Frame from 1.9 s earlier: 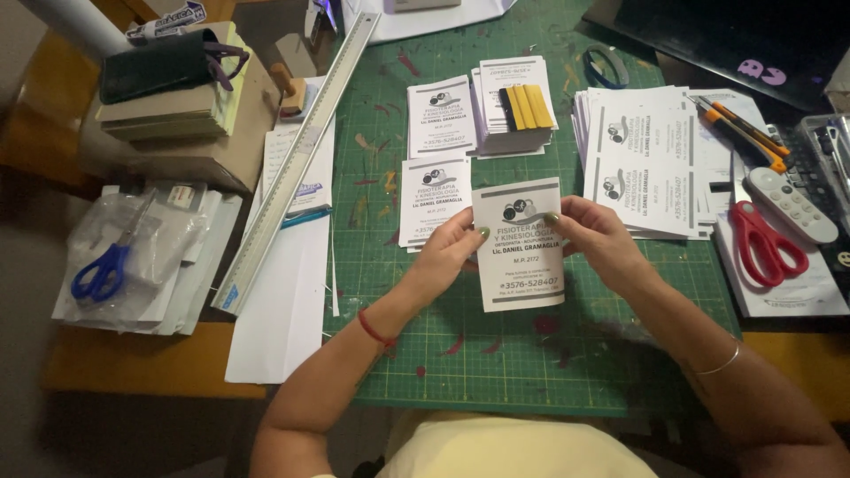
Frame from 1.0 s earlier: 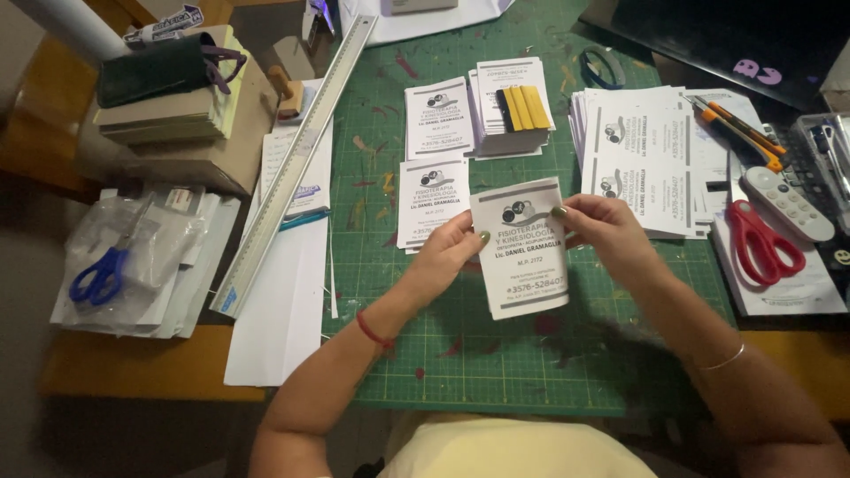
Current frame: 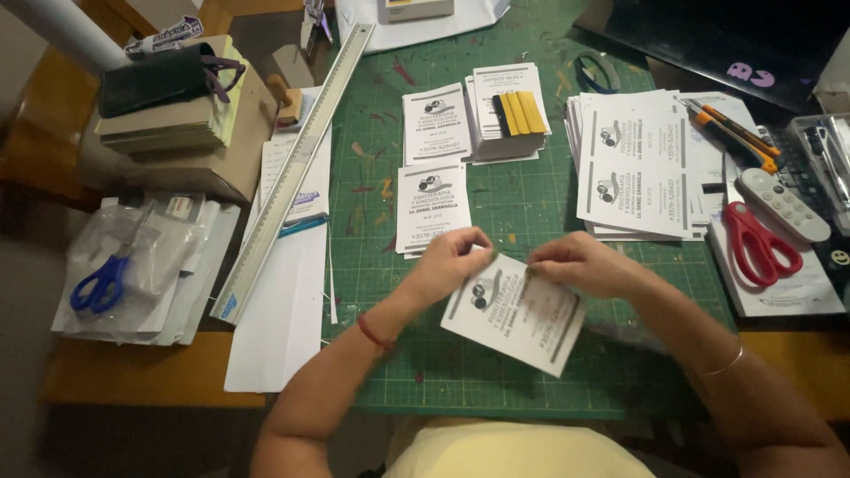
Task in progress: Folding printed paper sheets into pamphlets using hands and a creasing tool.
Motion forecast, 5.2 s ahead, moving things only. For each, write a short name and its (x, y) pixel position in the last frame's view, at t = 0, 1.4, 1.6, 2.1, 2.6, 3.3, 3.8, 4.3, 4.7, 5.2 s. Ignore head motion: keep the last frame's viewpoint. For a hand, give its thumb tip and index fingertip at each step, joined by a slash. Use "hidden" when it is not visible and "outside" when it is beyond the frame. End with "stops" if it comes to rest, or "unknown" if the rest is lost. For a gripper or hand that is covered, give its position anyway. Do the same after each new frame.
printed white paper sheet: (515, 313) (459, 167) (428, 172) (425, 208) (432, 207) stops
printed white paper sheet: (634, 163) (634, 163) (634, 163) (634, 163) (634, 163) (634, 163) (634, 163) (641, 161) (586, 182) (510, 206)
left hand: (498, 266)/(503, 264) (423, 186)/(427, 179) (399, 176)/(403, 165) (386, 198)/(384, 183) (397, 203)/(390, 180) (468, 231)/(468, 197) (470, 229)/(468, 194) (472, 221)/(469, 190) (521, 288)/(520, 220) (492, 240)/(510, 242)
right hand: (530, 273)/(523, 284) (550, 229)/(531, 209) (566, 213)/(548, 194) (599, 186)/(594, 167) (601, 207)/(608, 174) (598, 213)/(601, 183) (599, 228)/(598, 181) (610, 186)/(621, 202) (595, 195)/(608, 180) (528, 257)/(519, 231)

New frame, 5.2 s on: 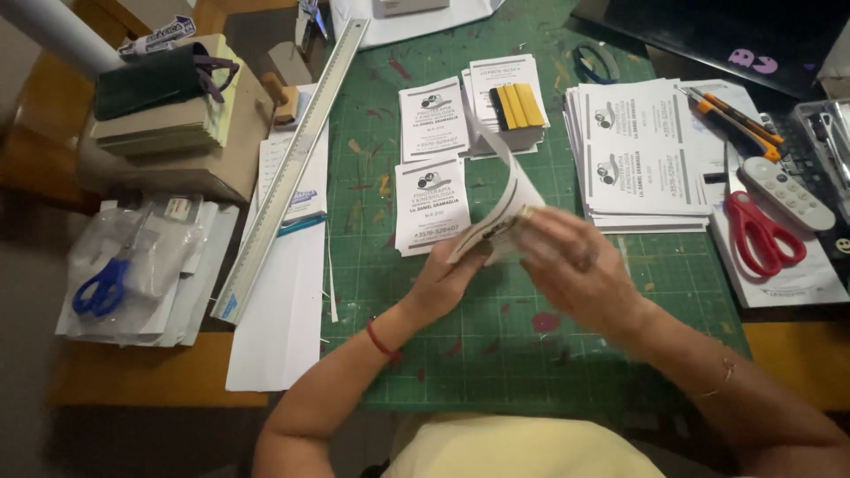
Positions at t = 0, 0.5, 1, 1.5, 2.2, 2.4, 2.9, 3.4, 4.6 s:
printed white paper sheet: (505, 206) (509, 238) (515, 234) (513, 232) (514, 233) (514, 234) (501, 229) (506, 243) (497, 286)
left hand: (490, 238)/(508, 241) (498, 243)/(511, 225) (492, 235)/(496, 216) (489, 227)/(495, 215) (480, 225)/(490, 217) (489, 230)/(492, 214) (472, 216)/(472, 195) (471, 217)/(468, 190) (479, 255)/(483, 253)
right hand: (526, 256)/(516, 229) (528, 262)/(523, 206) (531, 247)/(517, 221) (533, 240)/(523, 215) (528, 242)/(521, 216) (528, 240)/(519, 215) (540, 228)/(529, 224) (547, 225)/(539, 233) (557, 225)/(549, 223)

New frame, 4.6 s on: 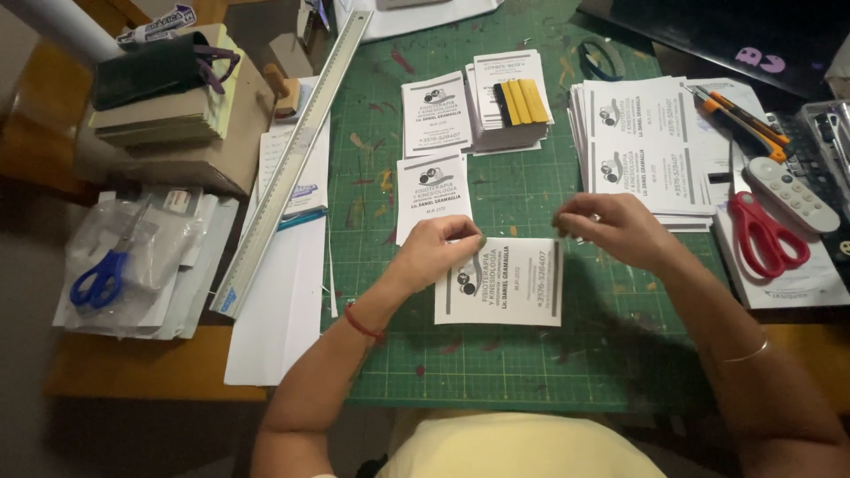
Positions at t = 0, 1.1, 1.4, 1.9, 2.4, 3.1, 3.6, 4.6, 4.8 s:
printed white paper sheet: (499, 281) (529, 209) (521, 208) (516, 200) (426, 170) (437, 198) stops
left hand: (483, 250)/(486, 248) (458, 198)/(478, 206) (480, 238)/(490, 223) (483, 219)/(489, 221) (390, 177)/(399, 173) (403, 199)/(399, 186) (465, 223)/(455, 180) (463, 216)/(453, 175) (463, 216)/(454, 176)
right hand: (561, 220)/(554, 218) (569, 201)/(551, 218) (567, 201)/(545, 212) (556, 206)/(538, 217) (583, 187)/(568, 186) (603, 173)/(592, 168) (609, 208)/(621, 146) (630, 181)/(627, 180) (626, 189)/(633, 193)

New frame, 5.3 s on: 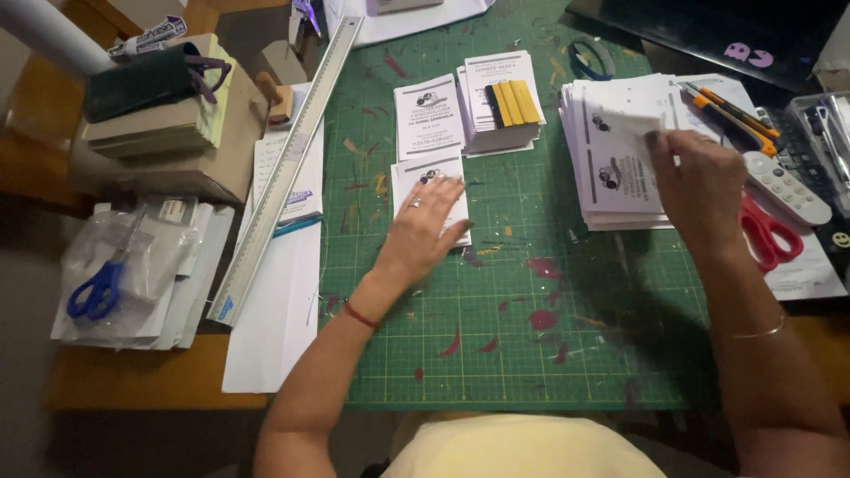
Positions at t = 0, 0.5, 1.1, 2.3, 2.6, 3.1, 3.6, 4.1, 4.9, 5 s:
printed white paper sheet: (630, 138) (508, 217) (519, 215) (517, 235) (512, 227) (517, 228) (512, 235) (514, 237) (505, 226) (507, 228)
left hand: (471, 221)/(465, 184) (520, 325)/(519, 222) (493, 259)/(520, 243) (482, 226)/(482, 212) (477, 226)/(478, 215) (486, 227)/(490, 215) (485, 230)/(485, 204) (486, 233)/(484, 202) (468, 222)/(462, 186) (466, 226)/(461, 188)
right hand: (653, 134)/(662, 161) (522, 289)/(518, 264) (523, 268)/(534, 193) (531, 245)/(524, 232) (535, 235)/(528, 210) (536, 235)/(526, 212) (534, 240)/(521, 222) (533, 238)/(521, 220) (549, 212)/(538, 211) (550, 213)/(540, 214)

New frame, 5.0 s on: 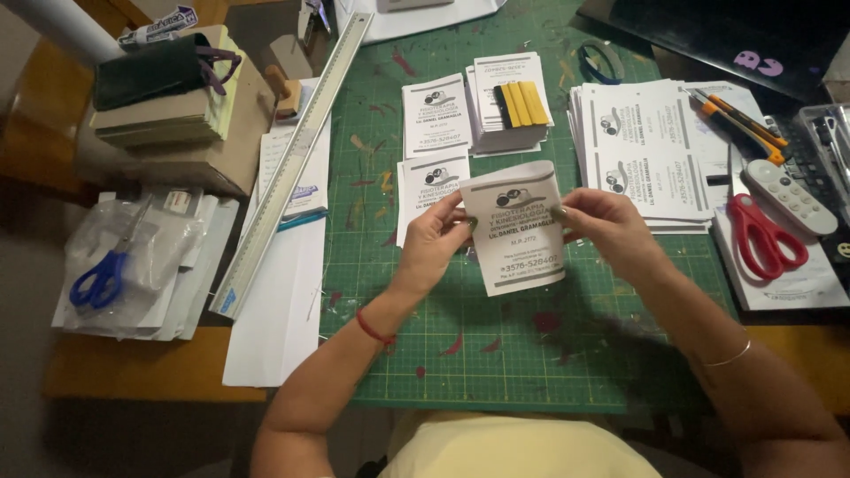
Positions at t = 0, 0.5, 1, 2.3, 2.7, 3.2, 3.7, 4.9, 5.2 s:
printed white paper sheet: (515, 228) (521, 345) (503, 302) (494, 177) (487, 182) (434, 193) (434, 196) stops
printed white paper sheet: (641, 150) (641, 150) (641, 150) (641, 150) (641, 150) (641, 150) (641, 150) (612, 168) (567, 216)
left hand: (472, 225)/(468, 187) (516, 301)/(517, 289) (497, 275)/(500, 274) (419, 187)/(428, 177) (467, 211)/(462, 190) (402, 197)/(385, 162) (426, 195)/(411, 165) (481, 227)/(457, 165) (494, 241)/(472, 175)
right hand: (557, 215)/(547, 216) (528, 305)/(530, 305) (541, 267)/(536, 278) (558, 217)/(542, 198) (550, 225)/(534, 201) (607, 184)/(610, 159) (601, 220)/(621, 153) (693, 133)/(688, 139) (656, 155)/(645, 153)

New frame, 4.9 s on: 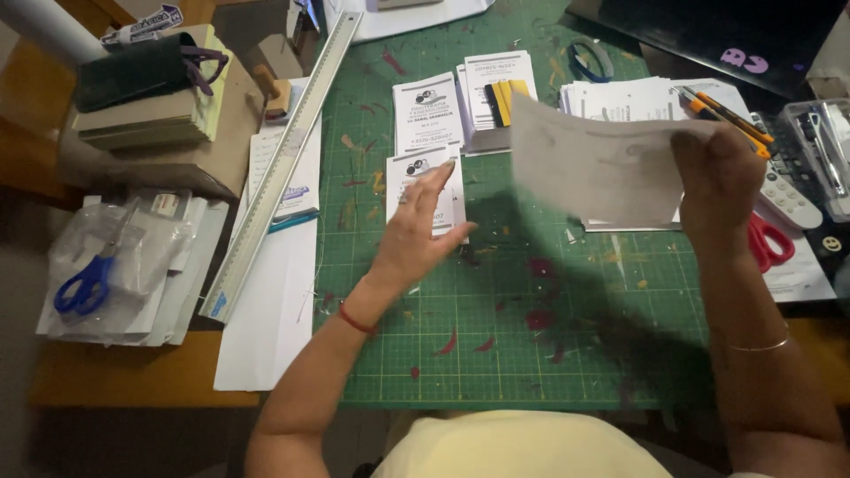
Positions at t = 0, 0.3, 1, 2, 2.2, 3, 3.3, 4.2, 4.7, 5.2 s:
printed white paper sheet: (604, 166) (560, 215) (522, 227) (520, 232) (522, 227) (513, 239) stops
left hand: (475, 226)/(451, 164) (488, 241)/(466, 175) (470, 221)/(476, 211) (483, 245)/(499, 214) (473, 231)/(489, 208) (489, 243)/(499, 226) (482, 233)/(492, 218) (479, 231)/(486, 209) stops
right hand: (684, 131)/(679, 137) (648, 153)/(636, 152) (597, 193)/(568, 175) (527, 242)/(550, 166) (530, 237)/(541, 175) (513, 245)/(534, 181) (537, 224)/(520, 206) (533, 224)/(522, 212) stops

